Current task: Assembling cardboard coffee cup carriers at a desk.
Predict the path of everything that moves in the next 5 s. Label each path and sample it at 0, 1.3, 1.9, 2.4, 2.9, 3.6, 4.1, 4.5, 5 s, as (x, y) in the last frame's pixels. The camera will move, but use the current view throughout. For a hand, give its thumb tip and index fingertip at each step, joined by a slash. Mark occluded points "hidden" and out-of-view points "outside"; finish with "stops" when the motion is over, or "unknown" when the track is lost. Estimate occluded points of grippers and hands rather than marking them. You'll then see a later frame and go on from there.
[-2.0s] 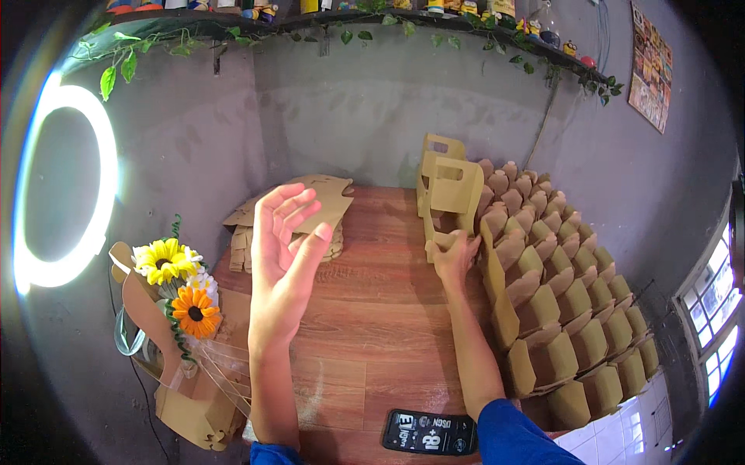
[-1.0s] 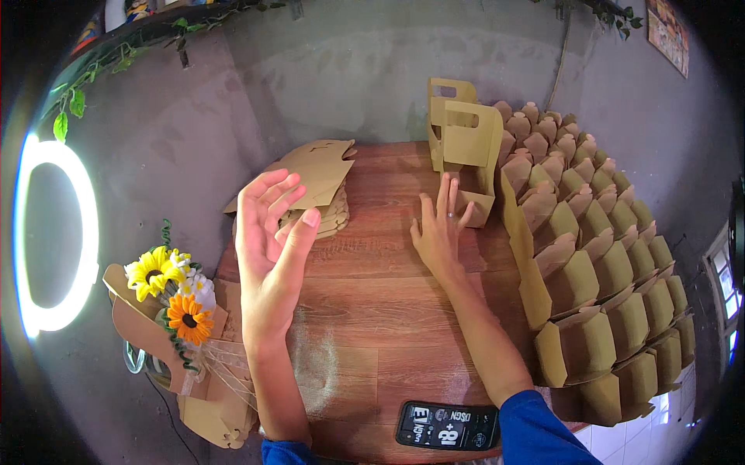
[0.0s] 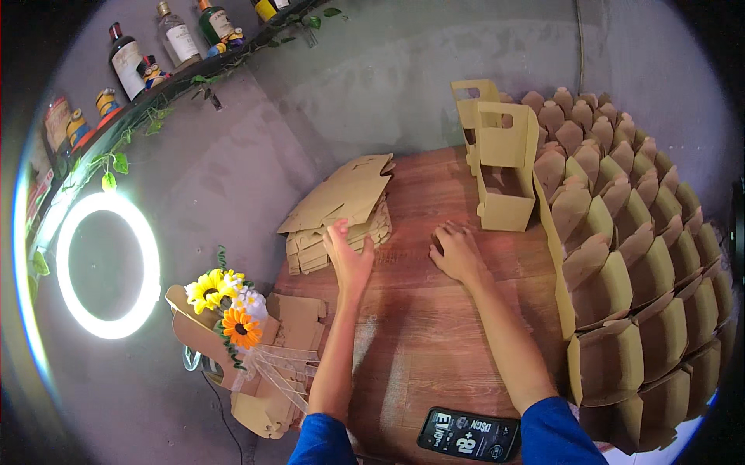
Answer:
brown cardboard cup carrier: (341, 193) (330, 161) (334, 177) (322, 175) (358, 228) (374, 237) (372, 257) (380, 288) (358, 305)
left hand: (369, 237)/(347, 218) (291, 198)/(298, 190) (259, 220)/(272, 208) (255, 223)/(270, 206) (378, 247)/(359, 199) (415, 288)/(373, 253) (371, 306)/(358, 279) (291, 297)/(336, 289) (259, 278)/(314, 272)
right hand: (433, 247)/(438, 234) (430, 249)/(435, 235) (434, 246)/(439, 237) (379, 220)/(395, 169) (362, 234)/(358, 206) (380, 207)/(397, 240) (378, 244)/(379, 194) (396, 269)/(401, 156) (377, 271)/(361, 203)

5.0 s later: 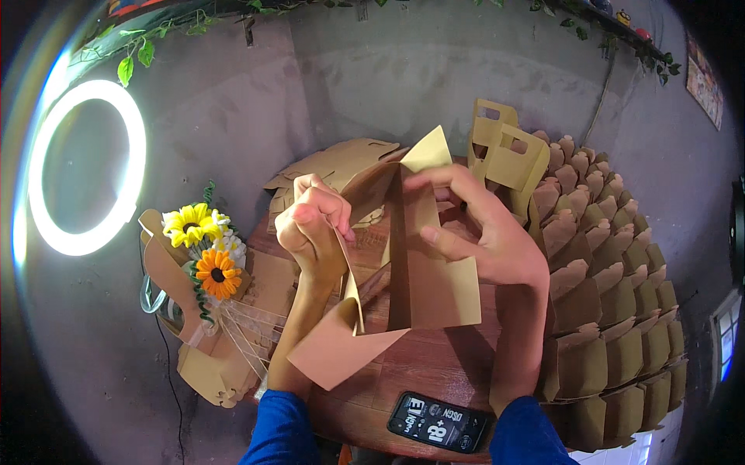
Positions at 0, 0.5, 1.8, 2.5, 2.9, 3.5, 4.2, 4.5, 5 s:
brown cardboard cup carrier: (390, 265) (369, 259) (405, 227) (372, 245) (393, 242) (377, 258) (390, 242) (398, 256) (404, 287)
left hand: (293, 211)/(337, 225) (288, 186)/(327, 218) (403, 212)/(368, 184) (338, 209)/(354, 220) (377, 220)/(357, 209) (382, 252)/(365, 198) (375, 207)/(326, 123) (373, 199)/(351, 148) (366, 225)/(384, 185)
right hand: (419, 234)/(414, 169) (404, 227)/(412, 230) (453, 201)/(466, 131) (428, 220)/(394, 161) (442, 194)/(429, 217) (382, 265)/(381, 261) (405, 340)/(373, 287) (414, 320)/(383, 279) (449, 249)/(437, 232)

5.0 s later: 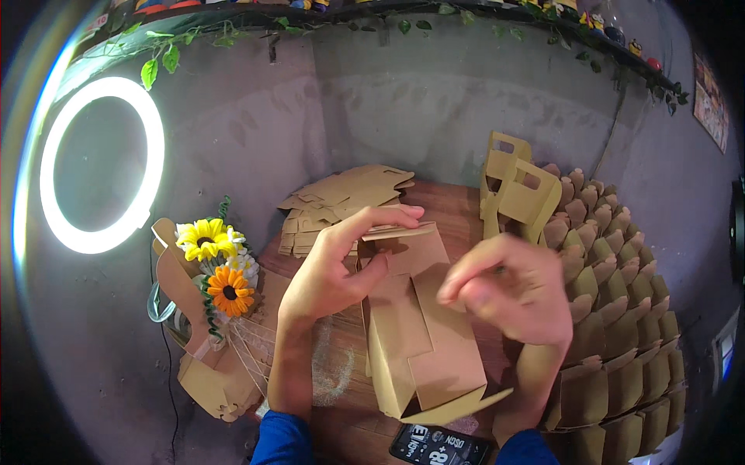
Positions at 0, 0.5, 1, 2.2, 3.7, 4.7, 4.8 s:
brown cardboard cup carrier: (419, 320) (429, 285) (433, 293) (467, 270) (447, 283) (452, 295) (447, 292)
left hand: (386, 257)/(406, 220) (369, 261)/(379, 224) (393, 254)/(403, 242) (432, 269)/(406, 258) (424, 290)/(425, 257) (426, 314)/(438, 257) (424, 328)/(447, 254)
right hand: (471, 290)/(458, 272) (459, 308)/(504, 251) (518, 220)/(518, 206) (563, 192)/(551, 178) (475, 271)/(468, 253) (454, 270)/(471, 230) (450, 296)/(474, 232)

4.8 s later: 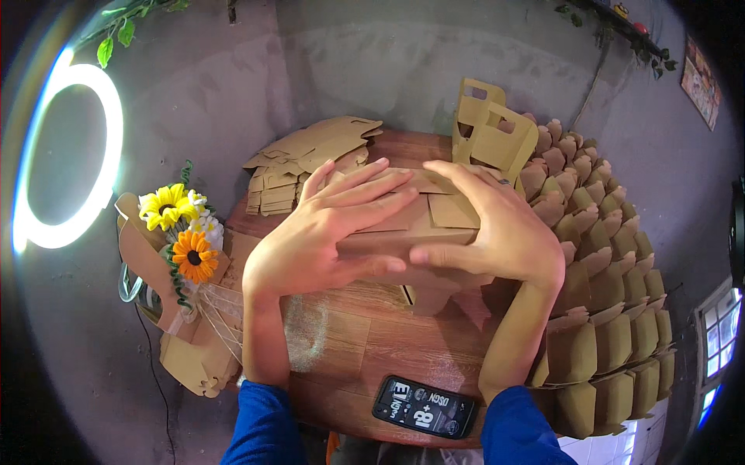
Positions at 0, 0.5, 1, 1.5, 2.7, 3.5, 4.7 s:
brown cardboard cup carrier: (413, 232) (396, 222) (443, 84) (421, 87) (505, 232) (533, 236) (519, 225)
left hand: (391, 274)/(410, 192) (353, 266)/(366, 156) (323, 156)/(280, 93) (386, 185)/(315, 102) (454, 284)/(445, 251) (456, 281)/(466, 233) (325, 197)/(311, 164)
right hand: (416, 237)/(440, 169) (415, 262)/(433, 171) (490, 112)/(510, 100) (434, 120)/(417, 130) (322, 250)/(363, 167) (316, 248)/(350, 165) (446, 165)/(500, 109)

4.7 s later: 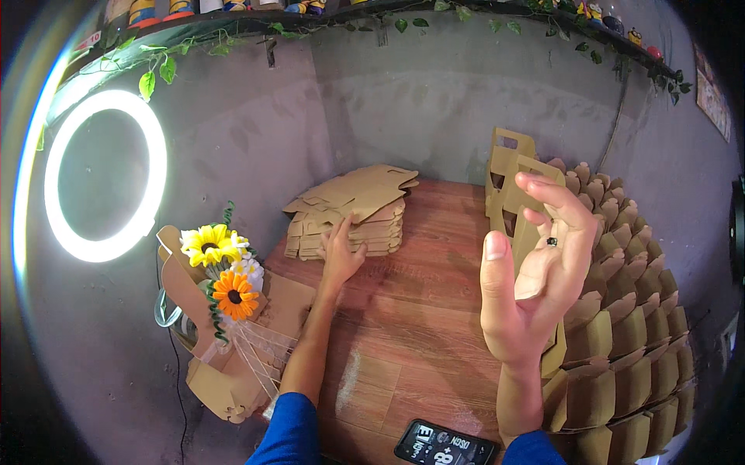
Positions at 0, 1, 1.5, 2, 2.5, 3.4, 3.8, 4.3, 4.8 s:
brown cardboard cup carrier: (353, 192) (382, 216) (375, 276) (378, 291) (414, 341) (432, 343) (399, 304) (415, 312) (396, 293)
left hand: (364, 246)/(352, 213) (383, 213)/(367, 213) (364, 204)/(349, 206) (327, 189)/(320, 194) (356, 206)/(308, 174) (411, 262)/(399, 250) (346, 221)/(356, 234) (328, 256)/(356, 240) (346, 222)/(356, 203)
right hand: (480, 238)/(530, 186) (378, 285)/(418, 216) (398, 282)/(409, 248) (431, 243)/(452, 267) (465, 243)/(464, 276) (491, 221)/(493, 195) (419, 281)/(429, 187) (418, 289)/(423, 207) (438, 292)/(419, 209)

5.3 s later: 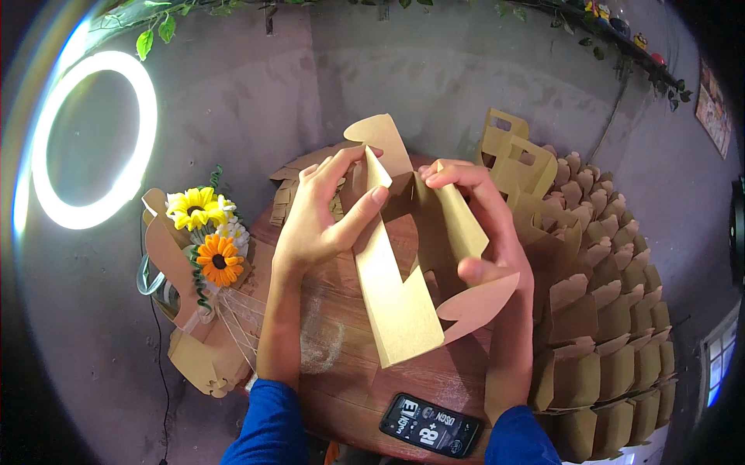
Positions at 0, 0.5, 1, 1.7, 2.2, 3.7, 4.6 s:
left hand: (378, 192)/(374, 156) (384, 196)/(371, 160) (390, 194)/(371, 159) (406, 212)/(388, 140) (401, 224)/(408, 187) (423, 245)/(424, 223) (422, 245)/(420, 224)
right hand: (459, 279)/(435, 173) (480, 365)/(419, 174) (422, 344)/(396, 199) (426, 273)/(419, 231) (558, 279)/(484, 291) (453, 239)/(463, 230) (448, 231)/(454, 220)

